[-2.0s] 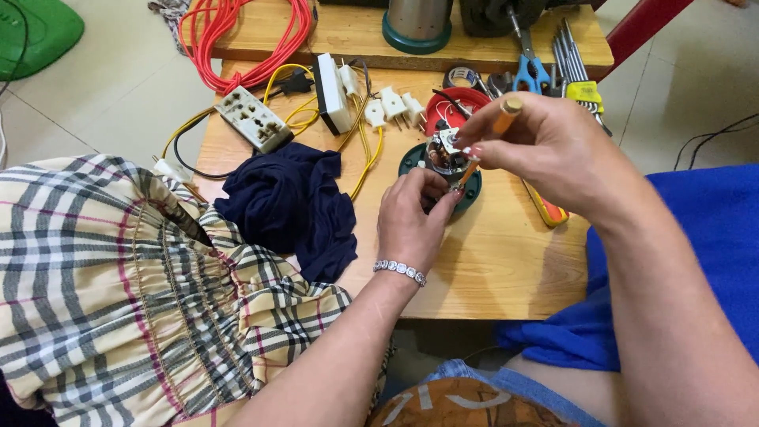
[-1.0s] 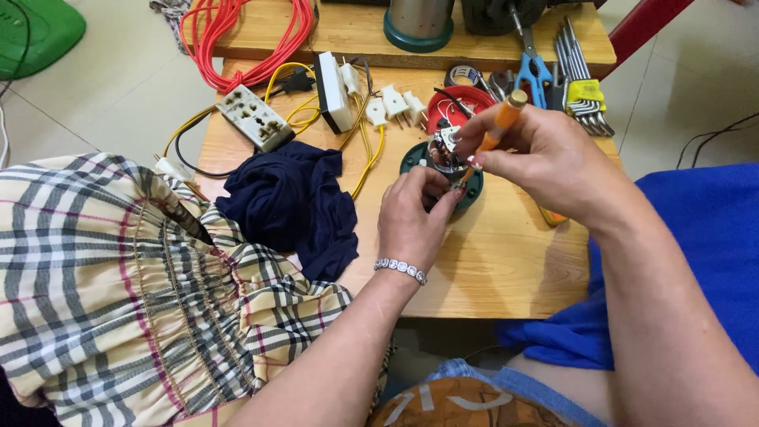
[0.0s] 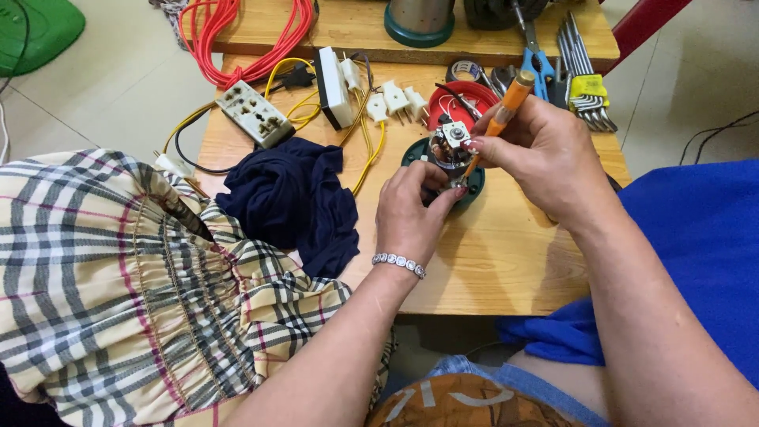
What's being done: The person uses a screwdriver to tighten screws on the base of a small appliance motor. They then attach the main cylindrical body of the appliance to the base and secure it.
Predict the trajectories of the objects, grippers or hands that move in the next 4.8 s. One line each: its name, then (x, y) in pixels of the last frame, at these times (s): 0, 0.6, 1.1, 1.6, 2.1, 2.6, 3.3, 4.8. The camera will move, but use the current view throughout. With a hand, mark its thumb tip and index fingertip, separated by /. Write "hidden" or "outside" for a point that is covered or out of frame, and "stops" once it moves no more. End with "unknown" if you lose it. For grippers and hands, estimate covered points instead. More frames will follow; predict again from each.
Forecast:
thin orange screwdriver: (491, 133) (486, 137) (489, 136) (485, 139) (480, 139) (478, 143) (482, 142) (485, 139)
left hand: (458, 194)/(442, 186) (458, 194)/(442, 188) (478, 196)/(444, 175) (466, 183)/(456, 182) (465, 185)/(456, 179) (462, 188)/(454, 186) (463, 198)/(436, 181) (466, 194)/(433, 180)
right hand: (480, 146)/(481, 126) (467, 153)/(483, 137) (469, 148)/(485, 134) (483, 143)/(469, 73) (476, 130)/(494, 93) (499, 134)/(477, 79) (488, 124)/(512, 86) (481, 136)/(486, 114)

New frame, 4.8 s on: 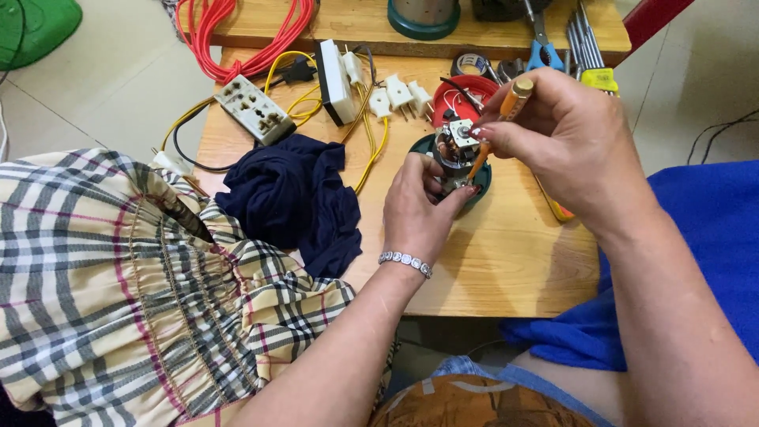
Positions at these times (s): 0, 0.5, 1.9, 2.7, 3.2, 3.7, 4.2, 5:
thin orange screwdriver: (491, 139) (486, 138) (493, 136) (551, 116) (505, 176) (506, 183) (519, 202) (540, 126)
left hand: (470, 194)/(437, 180) (472, 192)/(438, 177) (469, 196)/(436, 178) (413, 156)/(403, 176) (415, 180)/(420, 200) (419, 162)/(405, 176) (388, 154)/(379, 145) (419, 170)/(409, 162)
right hand: (487, 135)/(492, 113) (496, 141)/(480, 105) (479, 143)/(480, 128) (546, 90)/(545, 85) (494, 157)/(490, 140) (497, 164)/(494, 149) (505, 194)/(496, 187) (537, 110)/(544, 70)

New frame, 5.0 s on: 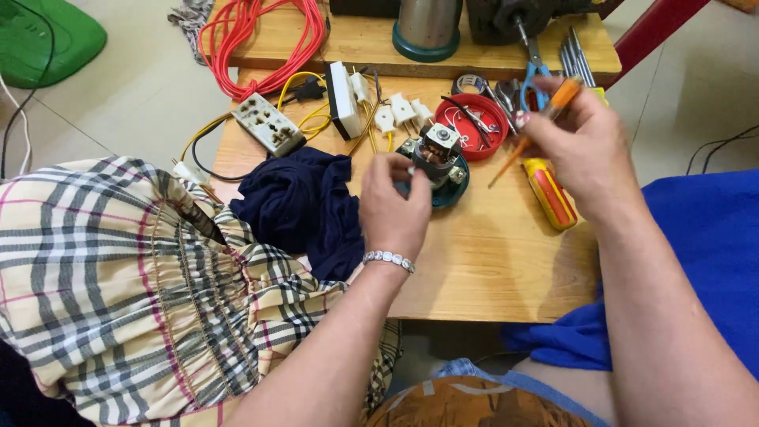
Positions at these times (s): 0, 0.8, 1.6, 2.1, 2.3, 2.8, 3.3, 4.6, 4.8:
thin orange screwdriver: (531, 134) (495, 127) (492, 124) (483, 129) (483, 128) (486, 127) (486, 126) (482, 122) (478, 123)
left hand: (417, 175)/(408, 168) (460, 180)/(433, 195) (459, 180)/(432, 199) (457, 179)/(432, 198) (459, 179)/(432, 198) (458, 180)/(431, 199) (458, 179)/(432, 199) (472, 180)/(458, 161) (467, 166)/(453, 163)
right hand: (528, 119)/(533, 83) (491, 122)/(510, 57) (487, 121)/(510, 55) (472, 131)/(485, 60) (471, 131)/(489, 59) (477, 129)/(495, 58) (475, 128)/(495, 57) (463, 121)/(489, 112) (458, 122)/(491, 115)

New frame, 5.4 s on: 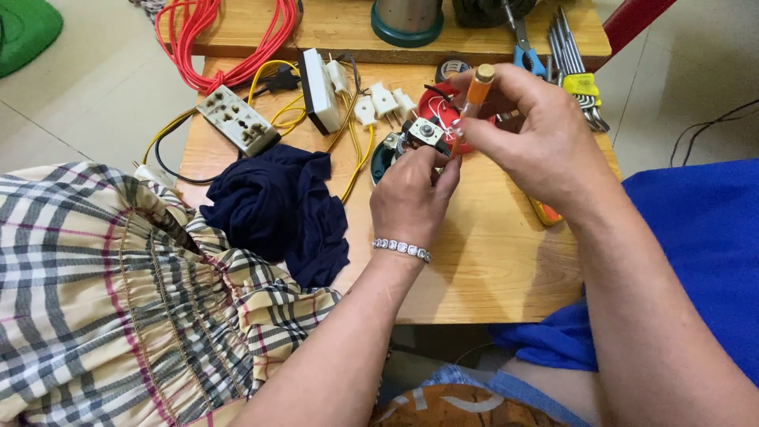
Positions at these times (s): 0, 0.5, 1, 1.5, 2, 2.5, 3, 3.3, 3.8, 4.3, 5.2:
thin orange screwdriver: (465, 121) (466, 116) (465, 117) (470, 121) (464, 125) (464, 138) (466, 132) (466, 126) (470, 126) (471, 132) (468, 132)
left hand: (452, 162)/(437, 169) (452, 168)/(436, 173) (459, 150)/(447, 132) (469, 154)/(446, 148) (463, 158)/(452, 151) (462, 162)/(452, 152) (462, 160)/(452, 153) (463, 167)/(448, 151) (458, 165)/(451, 157) (474, 166)/(456, 143) (471, 162)/(452, 144)
right hand: (462, 128)/(452, 81) (456, 120)/(472, 99) (451, 125)/(477, 105) (459, 129)/(471, 108) (470, 135)/(470, 100) (454, 148)/(470, 122) (462, 142)/(463, 103) (469, 131)/(472, 101) (481, 122)/(467, 78) (466, 127)/(479, 95) (463, 139)/(473, 113)

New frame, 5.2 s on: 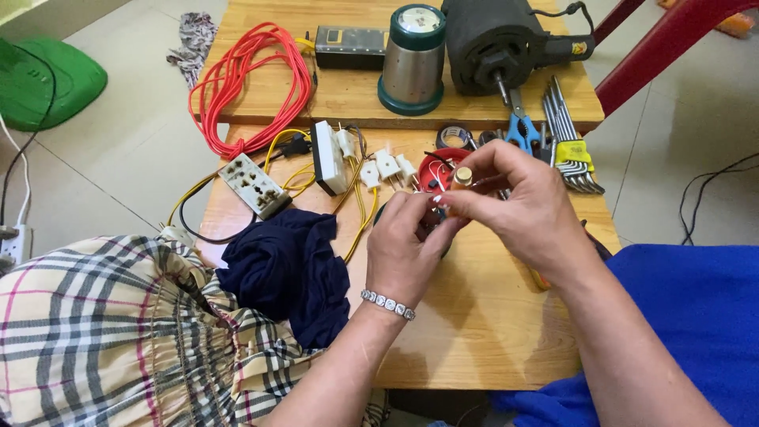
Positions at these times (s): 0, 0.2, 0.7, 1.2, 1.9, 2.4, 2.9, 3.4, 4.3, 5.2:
thin orange screwdriver: (454, 197) (452, 196) (498, 183) (496, 290) (493, 244) (481, 241) (488, 208) (459, 240) (446, 233) (448, 232)
small motor on round green base: (414, 218) (417, 222) (420, 223) (417, 224) (421, 213) (394, 209) (396, 200) (389, 198) stops
left hand: (460, 220)/(442, 203) (452, 216)/(446, 201) (398, 218)/(363, 215) (382, 185)/(382, 215) (402, 177)/(383, 198) (411, 188)/(365, 198) (416, 179)/(364, 187) (396, 175)/(350, 191) (401, 176)/(345, 195) (399, 177)/(353, 194)
right hand: (449, 203)/(458, 179) (461, 206)/(449, 174) (503, 173)/(504, 168) (458, 243)/(453, 242) (463, 213)/(453, 190) (474, 179)/(460, 167) (533, 193)/(525, 201) (473, 244)/(464, 232) (452, 243)/(447, 235) (447, 243)/(447, 235)

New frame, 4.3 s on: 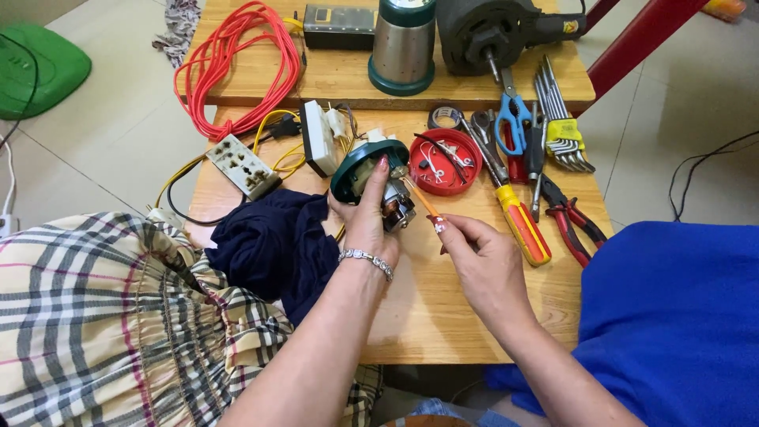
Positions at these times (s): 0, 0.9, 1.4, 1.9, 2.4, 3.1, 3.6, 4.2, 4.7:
left hand: (389, 160)/(335, 182) (388, 161)/(343, 181) (394, 163)/(346, 178) (396, 167)/(351, 179) (401, 170)/(352, 178) (401, 171)/(352, 178) (399, 165)/(355, 179) (399, 174)/(356, 181) (404, 175)/(355, 176)
right hand: (441, 226)/(436, 219) (435, 226)/(435, 218) (436, 234)/(417, 240) (433, 238)/(438, 233) (442, 220)/(434, 227) (424, 237)/(437, 226) (440, 218)/(422, 222) (437, 232)/(433, 225) (432, 235)/(429, 231)

